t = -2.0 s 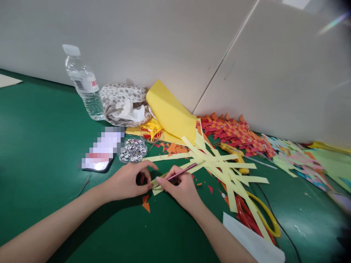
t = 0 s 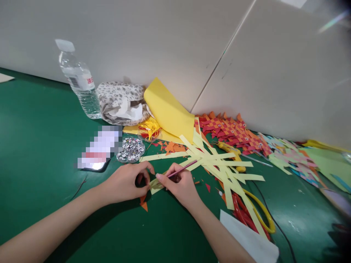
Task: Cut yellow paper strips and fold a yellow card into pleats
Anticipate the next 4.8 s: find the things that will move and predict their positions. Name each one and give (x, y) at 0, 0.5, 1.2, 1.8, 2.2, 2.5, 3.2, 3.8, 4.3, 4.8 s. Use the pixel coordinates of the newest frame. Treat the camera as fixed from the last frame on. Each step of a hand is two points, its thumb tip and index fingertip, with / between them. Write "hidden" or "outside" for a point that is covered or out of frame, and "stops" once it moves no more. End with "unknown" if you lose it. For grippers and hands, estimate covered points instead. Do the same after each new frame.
pink craft knife: (178, 172) (183, 168) (177, 173) (188, 168) (176, 174) (183, 170) (189, 168) (182, 171) (192, 165) (181, 170)
creased pale yellow paper sheet: (172, 176) (172, 176) (172, 176) (172, 176) (172, 176) (173, 176) (165, 179) stops
right hand: (157, 176)/(168, 180) (165, 171)/(174, 176) (157, 177)/(167, 182) (168, 170)/(177, 175) (156, 179)/(165, 183) (163, 174)/(172, 178) (169, 168)/(178, 174) (162, 173)/(171, 179) (173, 166)/(182, 172) (162, 174)/(171, 179)

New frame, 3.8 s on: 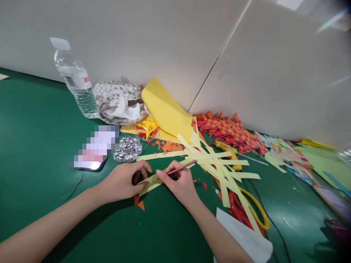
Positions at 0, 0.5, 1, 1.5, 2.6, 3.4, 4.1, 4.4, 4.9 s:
pink craft knife: (178, 169) (188, 163) (178, 169) (189, 163) (179, 169) (186, 166) (196, 161) (197, 161) (204, 159)
right hand: (159, 171)/(167, 177) (169, 165)/(178, 171) (158, 172)/(167, 177) (170, 165)/(179, 170) (161, 170)/(170, 176) (168, 167)/(176, 173) (178, 162)/(187, 168) (180, 161)/(188, 167) (187, 158)/(194, 164)

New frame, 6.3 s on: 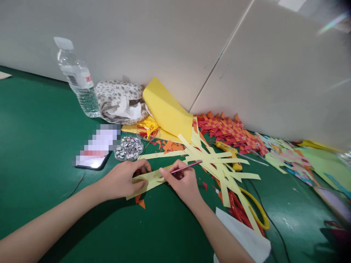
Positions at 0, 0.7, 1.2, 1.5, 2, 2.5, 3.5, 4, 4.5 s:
pink craft knife: (182, 169) (191, 163) (197, 160) (203, 159) (199, 159) (202, 158) (217, 165) (189, 179) (183, 183)
creased pale yellow paper sheet: (158, 178) (158, 178) (159, 177) (159, 177) (158, 177) (159, 177) (160, 168) (156, 174) (151, 178)
left hand: (144, 181)/(148, 175) (145, 181)/(149, 174) (144, 181)/(148, 174) (145, 181)/(148, 175) (146, 180)/(149, 174) (146, 180)/(148, 174) (149, 174)/(147, 167) (156, 179)/(153, 168) (158, 172)/(156, 174)
right hand: (161, 170)/(171, 177) (172, 164)/(181, 170) (180, 160)/(188, 165) (183, 158)/(190, 165) (182, 159)/(190, 165) (185, 158)/(191, 163) (208, 147)/(201, 150) (164, 170)/(178, 170) (156, 177)/(171, 174)

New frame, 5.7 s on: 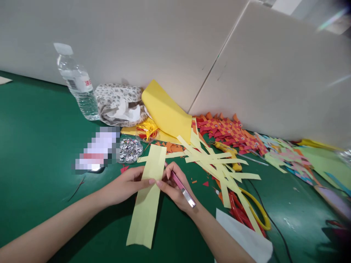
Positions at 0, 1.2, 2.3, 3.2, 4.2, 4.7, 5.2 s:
creased pale yellow paper sheet: (150, 189) (151, 193) (151, 188) (152, 189) (152, 201) (151, 204) (151, 207)

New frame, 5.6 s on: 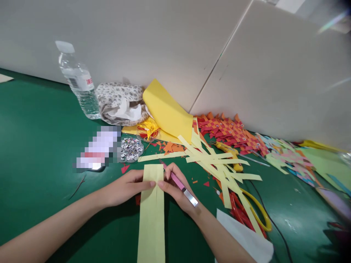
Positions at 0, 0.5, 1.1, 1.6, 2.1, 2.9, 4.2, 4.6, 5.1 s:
pink craft knife: (182, 186) (181, 186) (179, 186) (180, 187) (188, 179) (192, 178) (192, 177) (192, 177) (187, 184)
creased pale yellow paper sheet: (152, 210) (150, 212) (148, 217) (148, 219) (145, 202) (142, 203) (141, 204) (144, 200) (154, 179)
left hand: (157, 183)/(165, 179) (158, 186)/(166, 184) (158, 181)/(159, 186) (158, 181)/(154, 187) (158, 185)/(160, 184) (159, 188)/(158, 187) (158, 188)/(157, 188) (159, 184)/(158, 184) (158, 179)/(160, 174)
right hand: (158, 184)/(170, 180) (157, 191)/(170, 182) (158, 182)/(169, 180) (159, 182)/(170, 180) (174, 163)/(178, 169) (174, 164)/(185, 167) (175, 164)/(188, 167) (176, 163)/(187, 167) (165, 173)/(179, 175)

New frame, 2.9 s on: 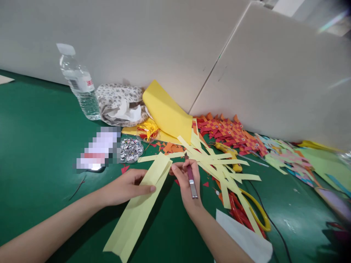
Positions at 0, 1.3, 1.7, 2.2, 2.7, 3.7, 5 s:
pink craft knife: (191, 178) (191, 177) (191, 177) (186, 184) (181, 188) stops
creased pale yellow paper sheet: (142, 203) (141, 204) (144, 200) (153, 179) (153, 179) (153, 187) (152, 169)
left hand: (158, 188)/(158, 187) (157, 188)/(157, 188) (158, 184)/(157, 184) (158, 179)/(160, 174) (158, 181)/(161, 178) (157, 185)/(162, 184) (157, 181)/(163, 174)
right hand: (174, 164)/(184, 167) (174, 164)/(187, 167) (175, 163)/(187, 167) (165, 173)/(178, 175) (157, 181)/(171, 179) (156, 187)/(170, 185) (159, 178)/(171, 180)

